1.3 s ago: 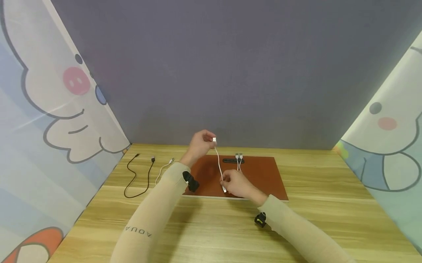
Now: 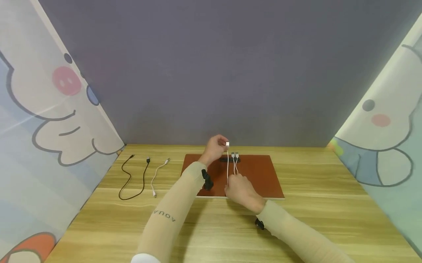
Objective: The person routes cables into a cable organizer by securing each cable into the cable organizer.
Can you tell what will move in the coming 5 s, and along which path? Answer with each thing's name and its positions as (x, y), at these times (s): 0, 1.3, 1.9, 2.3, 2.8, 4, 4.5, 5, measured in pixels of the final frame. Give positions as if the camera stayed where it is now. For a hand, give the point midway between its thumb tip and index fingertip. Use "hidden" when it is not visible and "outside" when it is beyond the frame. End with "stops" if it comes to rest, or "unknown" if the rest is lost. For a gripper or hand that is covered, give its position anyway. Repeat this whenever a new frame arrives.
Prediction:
left hand: (228, 146) (230, 155) (229, 156) (229, 156) (229, 154) (192, 151) (176, 154) (169, 155)

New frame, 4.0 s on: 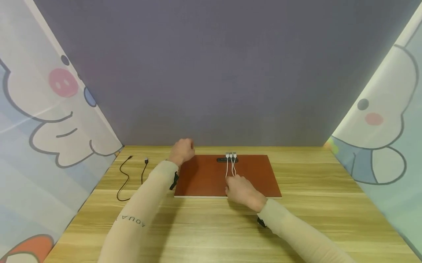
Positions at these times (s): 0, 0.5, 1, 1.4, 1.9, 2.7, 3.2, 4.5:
white USB cable: hidden hidden hidden hidden hidden (156, 193) (163, 193) (194, 170)
left hand: (190, 150) (174, 154) (167, 155) (165, 161) (164, 161) (173, 159) (182, 157) (204, 150)
right hand: (227, 193) (227, 193) (226, 193) (226, 193) (226, 193) (227, 193) (227, 191) (214, 186)

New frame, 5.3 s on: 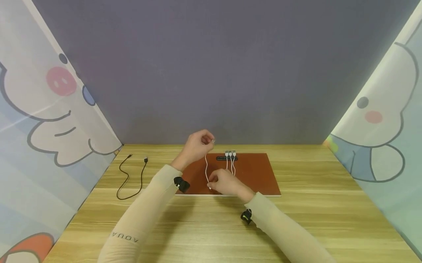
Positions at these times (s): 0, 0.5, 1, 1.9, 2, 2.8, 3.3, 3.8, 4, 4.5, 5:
white USB cable: (206, 164) (213, 164) (217, 164) (222, 164) (223, 164) (222, 168) stops
left hand: (213, 142) (214, 140) (215, 140) (223, 143) (224, 144) (222, 150) stops
right hand: (207, 188) (217, 191) (222, 190) (223, 191) (223, 192) (221, 192) (221, 194) stops

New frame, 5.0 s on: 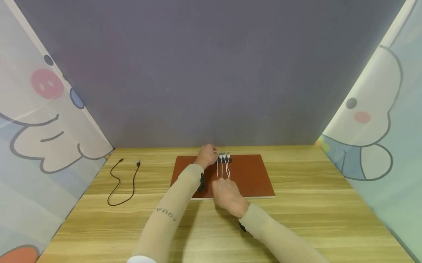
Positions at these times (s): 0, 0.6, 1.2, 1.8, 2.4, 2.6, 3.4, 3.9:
black USB cable: (113, 199) (113, 199) (113, 199) (113, 199) (113, 199) (113, 199) (113, 175) (141, 201)
left hand: (216, 152) (199, 150) (179, 148) (151, 150) (140, 161) (140, 166) (143, 166) (158, 159)

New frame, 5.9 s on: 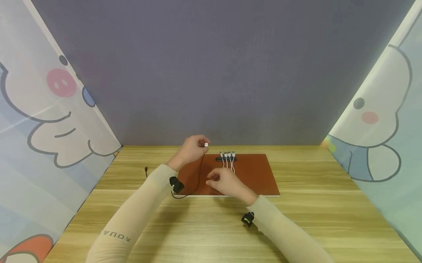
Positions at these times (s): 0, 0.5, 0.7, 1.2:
black USB cable: (183, 197) (198, 192) (201, 191) (201, 190)
left hand: (208, 147) (217, 142) (217, 140) (214, 138)

